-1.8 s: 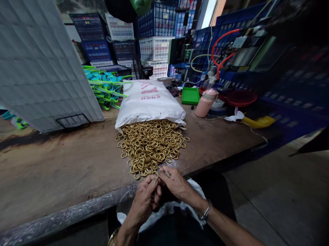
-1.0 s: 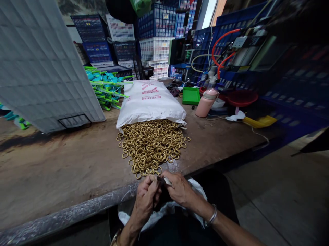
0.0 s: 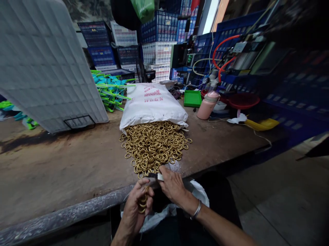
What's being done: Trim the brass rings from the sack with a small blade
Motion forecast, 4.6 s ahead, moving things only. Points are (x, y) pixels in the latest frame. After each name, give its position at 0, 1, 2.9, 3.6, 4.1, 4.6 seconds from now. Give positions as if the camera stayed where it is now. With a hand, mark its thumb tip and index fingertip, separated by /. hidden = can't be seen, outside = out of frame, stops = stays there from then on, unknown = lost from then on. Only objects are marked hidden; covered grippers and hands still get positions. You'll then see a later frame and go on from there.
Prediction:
small blade with white handle: (158, 176) (167, 173) (166, 182) (169, 174) (161, 169) (168, 165)
brass ring: hidden (159, 175) (160, 185) (166, 195) hidden hidden
left hand: (146, 186)/(148, 183) (160, 177)/(160, 179) (161, 185)/(159, 194) (164, 195)/(163, 203) (156, 194)/(157, 198) (156, 195)/(155, 205)
right hand: (162, 179)/(159, 173) (160, 172)/(163, 177) (170, 184)/(165, 183) (175, 179)/(171, 176) (163, 172)/(163, 168) (167, 169)/(166, 169)

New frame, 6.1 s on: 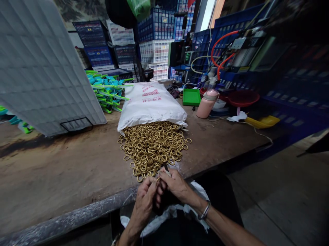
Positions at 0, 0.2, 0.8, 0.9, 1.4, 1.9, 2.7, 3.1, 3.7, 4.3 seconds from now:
small blade with white handle: (168, 172) (168, 178) (167, 172) (166, 171) (158, 169) (166, 171) stops
brass ring: (158, 180) (158, 180) (161, 190) (158, 188) (151, 188) hidden hidden hidden hidden hidden
brass ring: hidden hidden hidden hidden hidden (160, 173) (159, 183) (158, 179) stops
left hand: (157, 180)/(159, 187) (157, 179)/(157, 187) (160, 191)/(161, 199) (158, 189)/(161, 197) (149, 183)/(153, 183) (152, 177)/(152, 175) (158, 182)/(161, 184) (158, 179)/(158, 184) stops
right hand: (160, 172)/(163, 182) (163, 177)/(163, 183) (172, 177)/(166, 173) (170, 175)/(165, 172) (162, 171)/(160, 169) (163, 173)/(161, 175) (160, 186)/(159, 181) (160, 179)/(159, 182) (158, 174)/(161, 182) (159, 173)/(160, 185)

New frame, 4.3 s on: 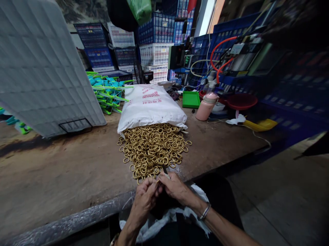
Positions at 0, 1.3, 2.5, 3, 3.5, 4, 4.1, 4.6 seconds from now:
small blade with white handle: (167, 175) (170, 159) (174, 159) (176, 155) (166, 175) stops
left hand: (157, 181)/(158, 189) (153, 183)/(156, 187) (153, 181)/(152, 187) (156, 180)/(154, 186) (157, 178)/(157, 180) (155, 178)/(155, 184) (155, 178)/(154, 184) (153, 177)/(152, 184)
right hand: (159, 176)/(161, 188) (169, 159)/(169, 158) (174, 159)/(174, 163) (173, 155)/(175, 159) (159, 177)/(163, 182) (157, 174)/(161, 183) stops

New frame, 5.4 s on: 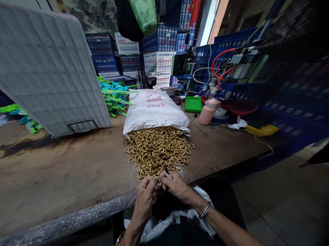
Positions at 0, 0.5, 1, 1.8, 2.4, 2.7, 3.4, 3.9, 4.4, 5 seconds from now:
small blade with white handle: (168, 175) (168, 176) (168, 172) (168, 175) (171, 175) (165, 182) (156, 166) (170, 165) (171, 172) (172, 169)
brass ring: (158, 182) (156, 182) (159, 181) (160, 180) (161, 181) (160, 180) (156, 190) hidden hidden hidden
bunch of brass rings: hidden hidden hidden hidden hidden hidden (152, 206) (152, 192) hidden hidden
left hand: (155, 177)/(154, 185) (152, 177)/(152, 183) (156, 182)/(156, 177) (160, 182)/(161, 185) (160, 179)/(162, 190) (159, 177)/(160, 185) (156, 186)/(158, 187) (154, 177)/(155, 176) unknown
right hand: (160, 178)/(162, 185) (160, 178)/(161, 185) (159, 179)/(163, 182) (161, 175)/(165, 187) (165, 175)/(165, 182) (167, 186)/(164, 187) (157, 168)/(157, 166) (161, 164)/(161, 169) (162, 171)/(165, 178) (166, 167)/(169, 176)

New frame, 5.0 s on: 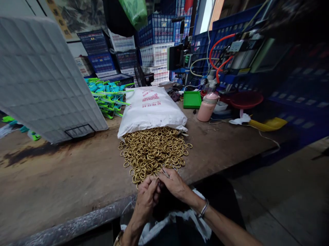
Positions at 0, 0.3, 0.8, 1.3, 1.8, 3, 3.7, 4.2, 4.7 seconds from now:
small blade with white handle: (166, 174) (165, 178) (164, 174) (140, 178) (149, 172) (159, 178) (159, 182) (167, 170) (175, 169)
brass ring: (157, 178) (158, 177) (158, 189) (133, 194) hidden hidden hidden hidden hidden
brass ring: hidden hidden hidden hidden hidden (151, 181) (150, 182) (154, 194) (154, 198)
bunch of brass rings: hidden hidden hidden (130, 207) (134, 199) hidden hidden (144, 206) (150, 210)
left hand: (156, 178)/(158, 187) (156, 176)/(157, 185) (156, 187)/(155, 198) (132, 191)/(136, 187) (137, 183)/(138, 183) (152, 186)/(155, 187) (152, 182)/(151, 190) (153, 193)/(155, 200) (152, 192)/(157, 191)
right hand: (159, 173)/(162, 181) (163, 178)/(162, 183) (168, 179)/(163, 176) (147, 179)/(142, 175) (149, 175)/(148, 179) (152, 179)/(157, 186) (160, 183)/(158, 187) (173, 176)/(168, 174) (179, 172)/(174, 166)

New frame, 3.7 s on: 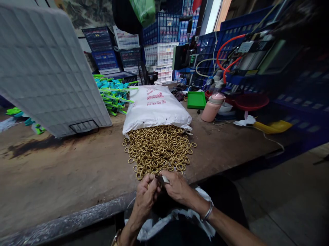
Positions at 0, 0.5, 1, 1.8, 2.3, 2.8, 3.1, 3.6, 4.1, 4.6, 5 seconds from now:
small blade with white handle: (164, 179) (172, 167) (180, 167) (174, 177) (174, 175) (174, 172) (170, 183) (170, 177) (165, 186) (191, 162) (186, 160)
brass ring: (157, 178) (161, 189) (161, 193) hidden hidden hidden hidden hidden hidden hidden hidden
brass ring: hidden hidden hidden (166, 176) (165, 177) (166, 180) (164, 181) (163, 185) (159, 188) stops
left hand: (158, 177)/(157, 185) (161, 188)/(161, 196) (159, 187)/(163, 187) (164, 175)/(165, 179) (165, 178)/(166, 186) (164, 180)/(165, 188) (163, 180)/(163, 188) (164, 186)/(163, 195) (163, 186)/(161, 192) (157, 186)/(162, 195) (159, 188)/(162, 183)
right hand: (165, 180)/(163, 183) (178, 174)/(172, 171) (183, 170)/(179, 164) (173, 180)/(168, 177) (166, 174)/(168, 180) (168, 173)/(168, 181) (170, 185)/(166, 185) (177, 185)/(170, 181) (174, 191)/(165, 186) (192, 164)/(188, 163) (186, 162)/(186, 160)

